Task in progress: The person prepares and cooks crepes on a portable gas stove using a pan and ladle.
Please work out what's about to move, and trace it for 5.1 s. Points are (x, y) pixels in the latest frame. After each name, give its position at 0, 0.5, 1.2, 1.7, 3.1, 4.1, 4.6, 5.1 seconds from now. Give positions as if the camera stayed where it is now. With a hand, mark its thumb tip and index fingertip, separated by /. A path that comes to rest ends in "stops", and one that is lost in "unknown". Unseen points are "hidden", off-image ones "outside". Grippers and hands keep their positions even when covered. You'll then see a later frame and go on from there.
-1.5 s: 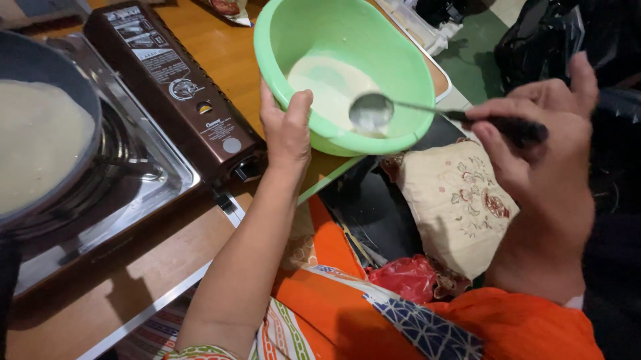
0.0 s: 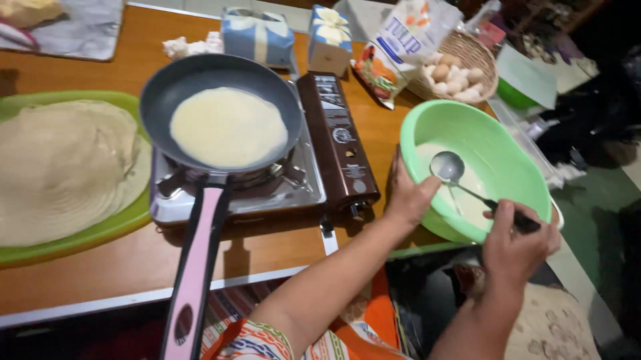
frying pan with pink and black handle: (220, 130) (220, 130) (220, 130) (220, 130) (86, 107) (46, 165) (22, 149) outside
green plastic mixing bowl: (475, 172) (477, 176) (481, 173) (537, 228) stops
metal ladle with black handle: (475, 194) (479, 195) (482, 196) (490, 204) (488, 208) (471, 194) (468, 192) (474, 195)
thin round crepe: (228, 127) (228, 127) (228, 127) (228, 127) (99, 100) hidden hidden (69, 195)
left hand: (437, 176)/(423, 147) (438, 180)/(430, 156) (449, 191)/(404, 165) (223, 298)/(263, 284) (123, 322)/(154, 275) (50, 347)/outside (37, 347)/outside (32, 334)/outside
right hand: (513, 199)/(519, 207) (533, 215)/(528, 216) (513, 216)/(513, 221) (515, 219)/(511, 226) (500, 225)/(497, 221) (487, 223)/(480, 218) (485, 223)/(476, 221) (487, 224)/(483, 221)

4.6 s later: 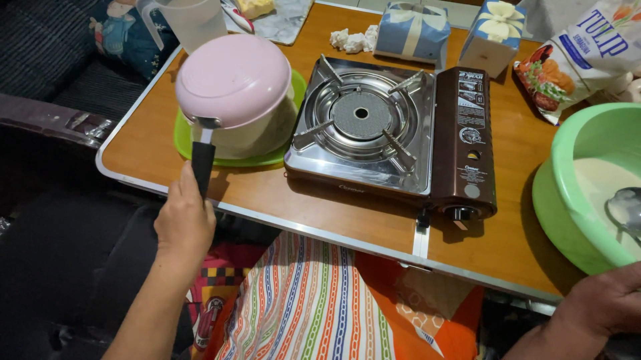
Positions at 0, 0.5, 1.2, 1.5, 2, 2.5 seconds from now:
frying pan with pink and black handle: (232, 86) (163, 51) (357, 85) (355, 95) (356, 104) (367, 117)
metal ladle with black handle: (633, 230) outside outside outside outside outside
left hand: (207, 202)/(184, 161) (209, 184)/(188, 155) (306, 192)/(331, 184) (322, 185)/(344, 179) (331, 176)/(365, 183) (434, 303)/(456, 319)
right hand: outside/(636, 272) outside outside outside outside outside

